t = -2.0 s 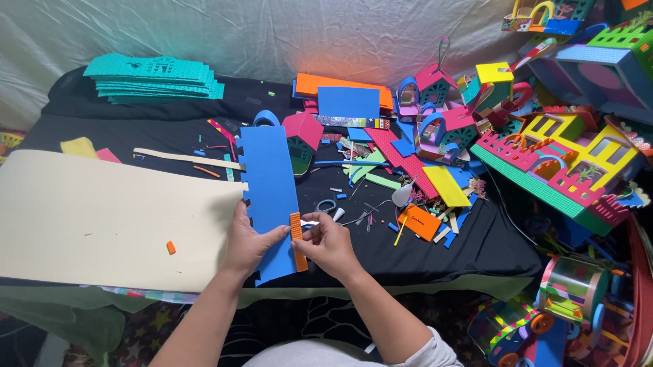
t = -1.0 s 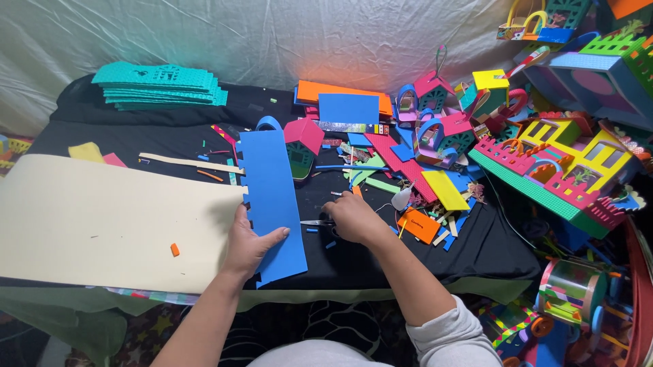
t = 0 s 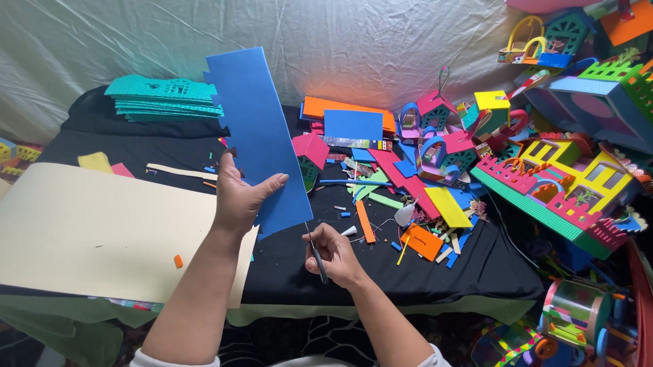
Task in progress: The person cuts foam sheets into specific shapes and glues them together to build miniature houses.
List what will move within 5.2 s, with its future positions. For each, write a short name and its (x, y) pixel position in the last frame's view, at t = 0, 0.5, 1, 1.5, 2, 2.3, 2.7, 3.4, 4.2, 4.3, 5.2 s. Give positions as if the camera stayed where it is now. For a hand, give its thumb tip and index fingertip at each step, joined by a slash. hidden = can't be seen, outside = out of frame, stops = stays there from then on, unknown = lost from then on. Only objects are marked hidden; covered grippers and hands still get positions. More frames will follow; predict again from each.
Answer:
blue foam sheet with notched edge: (261, 143) (274, 147) (276, 148) (276, 148) (279, 149) (279, 150) (277, 146) (281, 150) (281, 154) (280, 154) (285, 160)
left hand: (298, 175)/(252, 143) (306, 182)/(264, 145) (308, 182)/(269, 148) (308, 184)/(269, 146) (311, 183)/(272, 150) (311, 183)/(273, 151) (311, 183)/(271, 149) (316, 189)/(273, 152) (314, 192)/(273, 157) (313, 190)/(271, 158) (318, 196)/(274, 163)
right hand: (304, 262)/(304, 240) (304, 260)/(308, 241) (303, 261)/(307, 243) (304, 261)/(310, 243) (308, 260)/(310, 242) (306, 262)/(311, 244) (305, 264)/(313, 247) (303, 265)/(310, 247) (300, 267)/(309, 248) (301, 265)/(311, 250) (303, 256)/(322, 225)

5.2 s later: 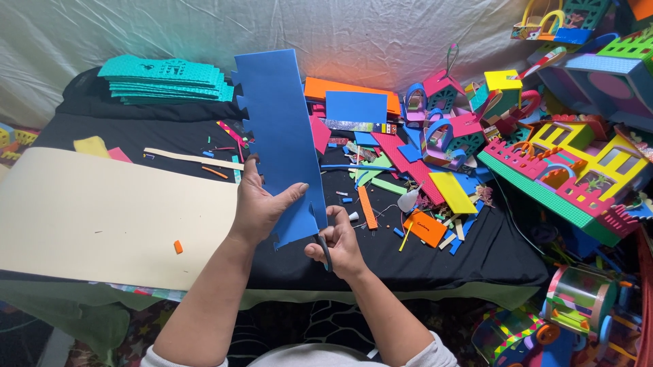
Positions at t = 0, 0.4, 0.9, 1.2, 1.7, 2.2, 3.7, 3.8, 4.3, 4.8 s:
blue foam sheet with notched edge: (283, 148) (282, 150) (289, 153) (288, 152) (298, 157) (301, 159) (312, 106) (312, 108) (301, 114) (304, 121)
scissors with dark handles: (321, 242) (320, 242) (324, 242) (322, 240) (328, 241) (329, 243) (335, 188) stops
left hand: (317, 185)/(271, 150) (320, 185)/(271, 151) (324, 190)/(278, 154) (325, 189)/(277, 153) (328, 197)/(288, 156) (331, 197)/(291, 159) (326, 150)/(305, 112) (326, 152)/(306, 114) (322, 146)/(302, 122) (323, 150)/(309, 131)
right hand: (304, 246)/(322, 214) (302, 249)/(325, 213) (302, 247)/(323, 207) (301, 247)/(322, 209) (311, 251)/(327, 203) (318, 259)/(327, 212) (319, 198)/(333, 156) (317, 199)/(332, 158) (311, 194)/(331, 156) (311, 190)/(330, 157)

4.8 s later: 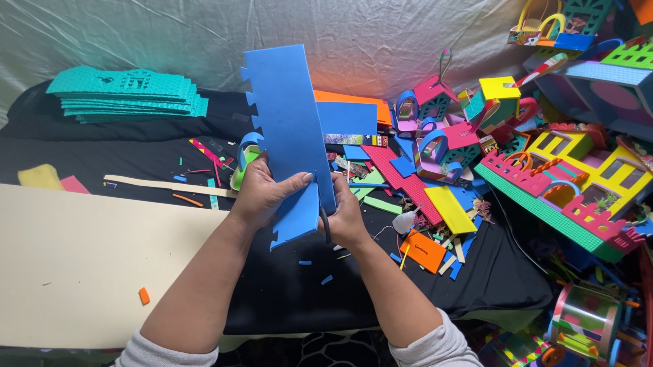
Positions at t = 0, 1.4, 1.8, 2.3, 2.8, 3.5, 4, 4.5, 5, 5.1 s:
blue foam sheet with notched edge: (291, 143) (268, 134) (311, 179) (312, 183) (306, 158) (312, 186) (313, 188) (312, 186) (288, 137) (290, 142)
scissors with dark handles: (323, 215) (349, 246) (352, 240) (350, 242) (344, 222) (353, 237) (352, 238) (353, 234) (336, 214) (336, 214)
left hand: (313, 175)/(297, 153) (276, 164)/(258, 131) (293, 208)/(302, 172) (296, 210)/(306, 174) (303, 188)/(300, 155) (299, 211)/(308, 173) (298, 213)/(308, 175) (299, 210)/(308, 174) (303, 170)/(283, 144) (309, 171)/(290, 148)
right hand: (300, 216)/(319, 178) (354, 270)/(336, 237) (353, 262)/(340, 235) (344, 264)/(343, 238) (340, 240)/(332, 216) (348, 255)/(339, 234) (348, 256)/(340, 236) (344, 251)/(339, 232) (330, 225)/(322, 215) (325, 224)/(321, 215)

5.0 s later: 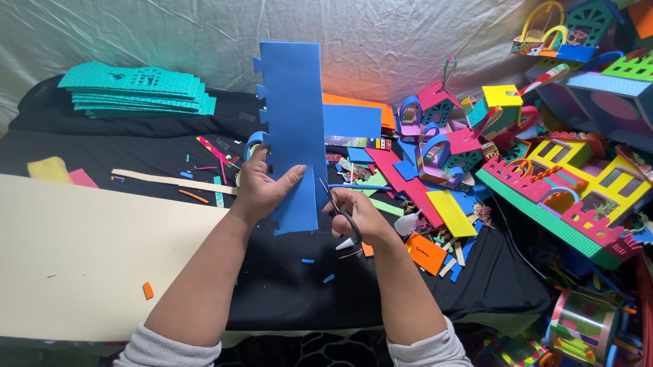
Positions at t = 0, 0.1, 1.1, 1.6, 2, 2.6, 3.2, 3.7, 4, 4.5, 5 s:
blue foam sheet with notched edge: (295, 137) (296, 142) (303, 147) (303, 147) (303, 147) (296, 147) (316, 186) stops
scissors with dark handles: (340, 213) (340, 214) (335, 206) (334, 207) (334, 207) (341, 214) (359, 232) stops
left hand: (308, 169)/(289, 143) (315, 171)/(296, 147) (323, 169)/(307, 154) (321, 169)/(310, 154) (322, 169)/(310, 156) (305, 166)/(295, 150) (304, 205)/(310, 177) stops
right hand: (334, 223)/(326, 214) (329, 222)/(324, 214) (322, 216)/(328, 202) (322, 216)/(329, 203) (321, 217)/(329, 203) (326, 233)/(332, 214) (346, 249)/(346, 233) (347, 252)/(345, 234) (346, 251)/(345, 233) (346, 246)/(344, 231) (350, 245)/(344, 230)

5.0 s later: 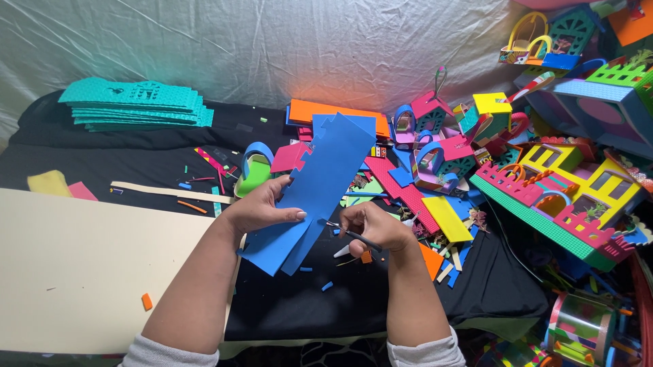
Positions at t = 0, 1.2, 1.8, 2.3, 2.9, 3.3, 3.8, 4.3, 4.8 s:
blue foam sheet with notched edge: (312, 194) (313, 194) (307, 177) (302, 159) (303, 164) stops
scissors with dark handles: (353, 236) (353, 233) (358, 237) (338, 216) (336, 214) (335, 209) stops
left hand: (298, 215)/(305, 184) (305, 214)/(312, 186) (300, 195)/(298, 173) (316, 182)/(302, 166) (321, 181)/(310, 170) stops
right hand: (346, 251)/(341, 237) (343, 253)/(343, 235) (342, 252)/(348, 236) (326, 228)/(326, 220) (321, 218)/(325, 210) (319, 213)/(322, 210) stops

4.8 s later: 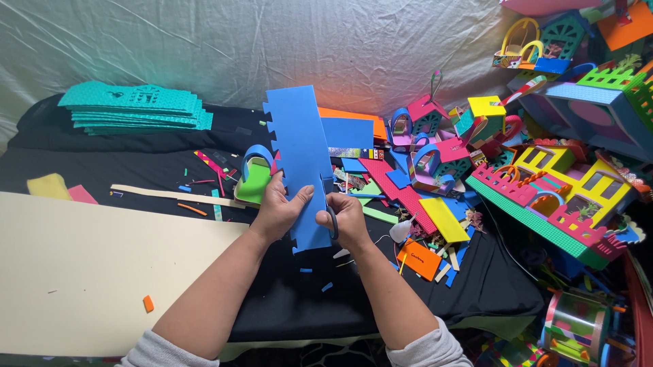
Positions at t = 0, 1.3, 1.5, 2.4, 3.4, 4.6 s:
blue foam sheet with notched edge: (302, 168) (300, 177) (300, 177) (305, 200) (308, 211) (305, 200)
scissors with dark handles: (330, 211) (345, 193) (345, 192) (345, 237) (336, 242) (336, 233)
left hand: (317, 182)/(307, 175) (315, 180)/(309, 173) (314, 181)/(307, 174) (310, 211)/(304, 195) (311, 209)/(306, 205) (306, 200)/(303, 196)
right hand: (312, 214)/(318, 212) (319, 202)/(329, 184) (319, 201)/(329, 183) (337, 260)/(334, 243) (335, 255)/(322, 253) (331, 244)/(326, 241)

